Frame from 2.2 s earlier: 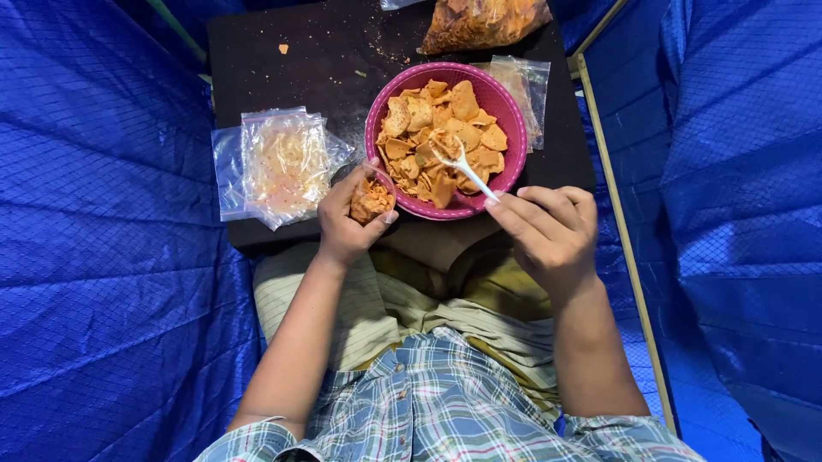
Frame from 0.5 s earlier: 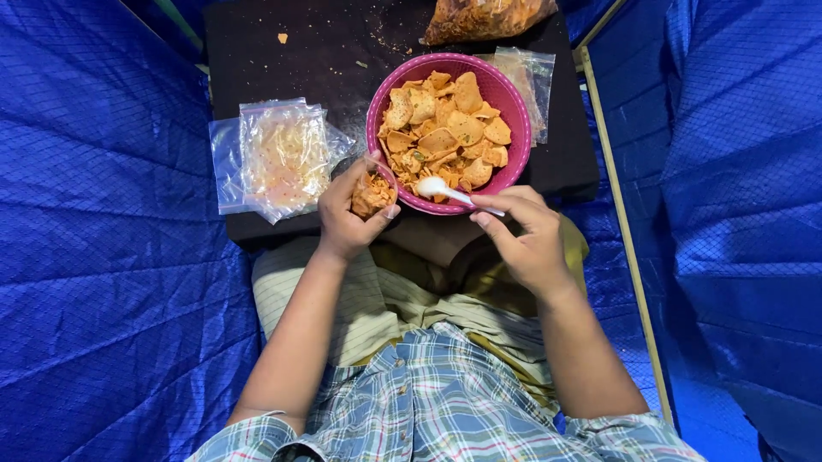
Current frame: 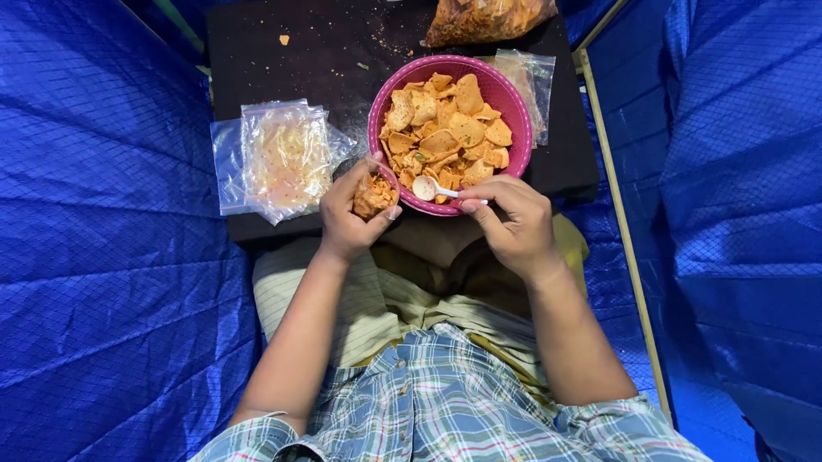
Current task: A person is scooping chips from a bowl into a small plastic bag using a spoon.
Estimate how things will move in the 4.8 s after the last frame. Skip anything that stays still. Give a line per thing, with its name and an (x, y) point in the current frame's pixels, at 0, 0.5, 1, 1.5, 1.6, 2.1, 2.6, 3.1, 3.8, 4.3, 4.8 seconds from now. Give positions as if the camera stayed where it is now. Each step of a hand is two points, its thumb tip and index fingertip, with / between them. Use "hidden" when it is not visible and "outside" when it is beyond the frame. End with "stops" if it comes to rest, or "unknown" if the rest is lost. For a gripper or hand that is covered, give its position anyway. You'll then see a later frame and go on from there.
white plastic spoon: (439, 191) (442, 195) (425, 182) (457, 164) (463, 161) (419, 193) (450, 175) (465, 187) (464, 193) (442, 203) (447, 203)
small zip bag of chips: (374, 194) (373, 193) (374, 194) (373, 195) (374, 194) (376, 197) (369, 195) (356, 206) (384, 232) (385, 247) (404, 271)
left hand: (402, 210)/(376, 159) (400, 210)/(377, 162) (400, 210)/(376, 163) (400, 210)/(377, 161) (400, 210)/(378, 163) (406, 218)/(377, 162) (408, 207)/(372, 161) (394, 215)/(341, 164) (423, 251)/(382, 204) (418, 265)/(384, 219) (440, 289)/(407, 245)
right hand: (462, 200)/(457, 196) (460, 191)/(460, 196) (444, 206)/(438, 202) (491, 214)/(483, 201) (498, 214)/(489, 199) (453, 243)/(447, 232) (486, 224)/(478, 206) (502, 227)/(495, 210) (498, 226)/(492, 213) (474, 223)/(467, 213) (471, 234)/(468, 217)

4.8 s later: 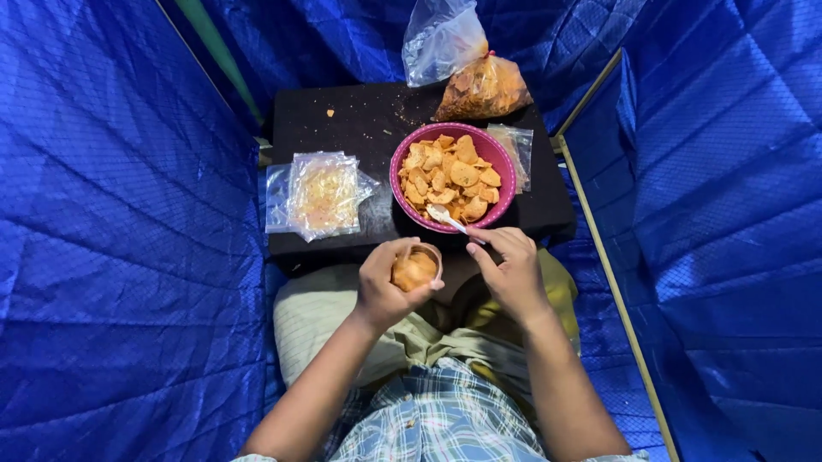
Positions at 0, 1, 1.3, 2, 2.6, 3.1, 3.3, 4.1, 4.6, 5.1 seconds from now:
small zip bag of chips: (415, 268) (389, 277) (398, 301) (440, 328) (433, 339) (406, 350) (410, 349) (457, 238) (438, 193) (417, 198)
left hand: (443, 283)/(417, 248) (438, 284)/(403, 254) (435, 311)/(392, 266) (451, 366)/(422, 297) (443, 380)/(428, 335) (432, 370)/(415, 326) (430, 348)/(423, 329) (457, 291)/(449, 239) (434, 220)/(427, 208) (421, 212)/(408, 189)
right hand: (468, 245)/(466, 231) (500, 285)/(506, 264) (453, 338)/(455, 291) (445, 348)/(449, 304) (438, 380)/(439, 328) (417, 388)/(418, 333) (416, 397)/(421, 327) (457, 258)/(457, 226) (439, 229)/(444, 186) (421, 208)/(424, 194)

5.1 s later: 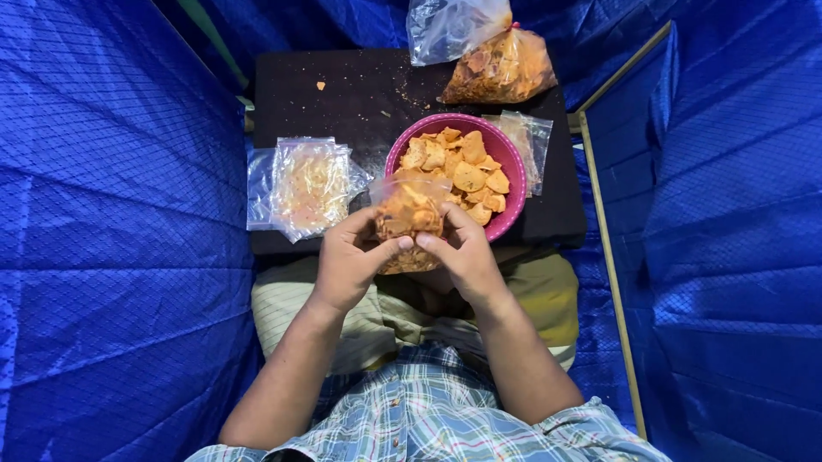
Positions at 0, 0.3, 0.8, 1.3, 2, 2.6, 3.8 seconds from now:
small zip bag of chips: (410, 222) (399, 219) (402, 232) (419, 204) (397, 214) (355, 217) (420, 227)
left hand: (413, 240)/(401, 210) (397, 234)/(388, 201) (407, 230)/(392, 192) (424, 239)/(403, 201) (391, 252)/(366, 195) (356, 255)/(322, 190) (433, 257)/(399, 195)
right hand: (413, 234)/(419, 216) (408, 234)/(416, 203) (420, 223)/(412, 206) (423, 249)/(432, 203) (395, 262)/(417, 192) (366, 253)/(377, 211) (428, 258)/(440, 225)

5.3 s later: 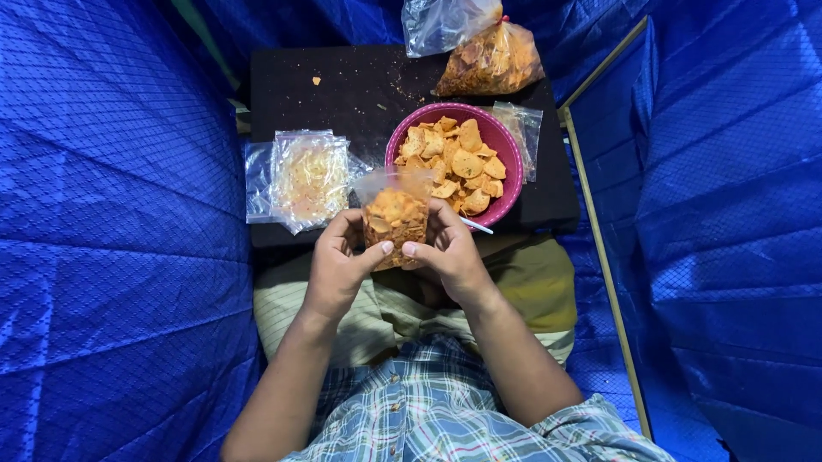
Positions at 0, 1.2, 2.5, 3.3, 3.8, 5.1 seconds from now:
small zip bag of chips: (394, 219) (408, 219) (407, 218) (417, 228) (417, 229) (399, 225)
left hand: (395, 243)/(379, 215) (405, 250)/(388, 214) (407, 247)/(391, 214) (418, 265)/(391, 208) (414, 267)/(391, 215) (407, 259)/(386, 216)
right hand: (403, 245)/(410, 204) (410, 254)/(418, 214) stops

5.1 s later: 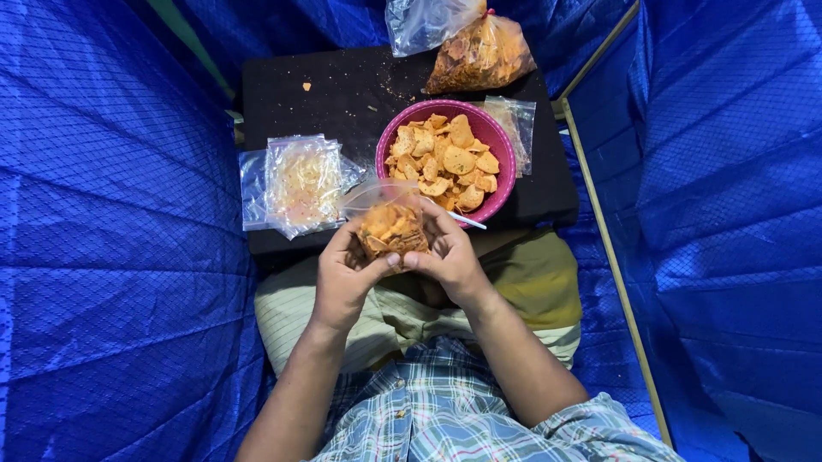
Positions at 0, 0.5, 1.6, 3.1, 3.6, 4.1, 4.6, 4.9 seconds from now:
small zip bag of chips: (389, 223) (390, 237) (369, 259) (372, 331) (394, 324) (413, 326) (417, 317) (425, 329)
left hand: (399, 257)/(376, 216) (393, 253)/(380, 221) (416, 276)/(345, 223) (419, 341)/(360, 289) (433, 339)/(386, 297) (449, 340)/(410, 304) (450, 338)/(408, 298) (470, 351)/(424, 310)
right hand: (402, 258)/(411, 196) (405, 250)/(402, 220) (383, 288)/(390, 252) (436, 323)/(411, 270) (452, 298)/(392, 286) (444, 302)/(394, 294) (451, 296)/(406, 287) (448, 293)/(410, 289)

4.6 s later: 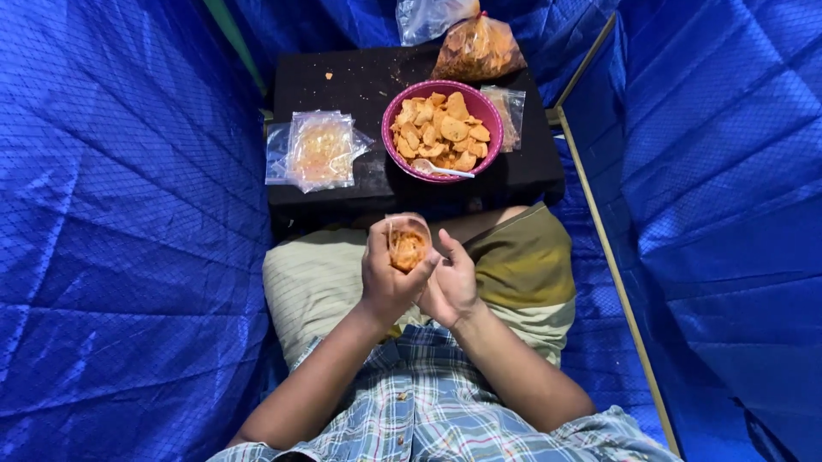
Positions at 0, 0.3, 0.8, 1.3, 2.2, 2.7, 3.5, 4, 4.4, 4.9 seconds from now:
white plastic spoon: (439, 171) (439, 171) (439, 171) (439, 171) (439, 171) (439, 171) (439, 171) (439, 171) (444, 169) (454, 158)
small zip bag of chips: (408, 246) (414, 257) (426, 262) (420, 262) (395, 203) (404, 198) (389, 168) (382, 157) (373, 154) (370, 168)
left hand: (435, 257)/(400, 223) (451, 264)/(412, 227) (453, 281)/(413, 237) (450, 280)/(404, 231) (425, 198)/(390, 173) (437, 216)/(397, 164) (430, 182)/(382, 147) (419, 169)/(380, 144) (403, 161)/(367, 134) (379, 167)/(365, 141)
right hand: (439, 234)/(401, 227) (438, 237)/(404, 233) (451, 238)/(417, 233) (443, 238)/(407, 237) (421, 195)/(391, 189) (451, 180)/(405, 172) (496, 167)/(463, 114) (492, 189)/(485, 138) (469, 177)/(464, 168) (482, 139)/(478, 151)

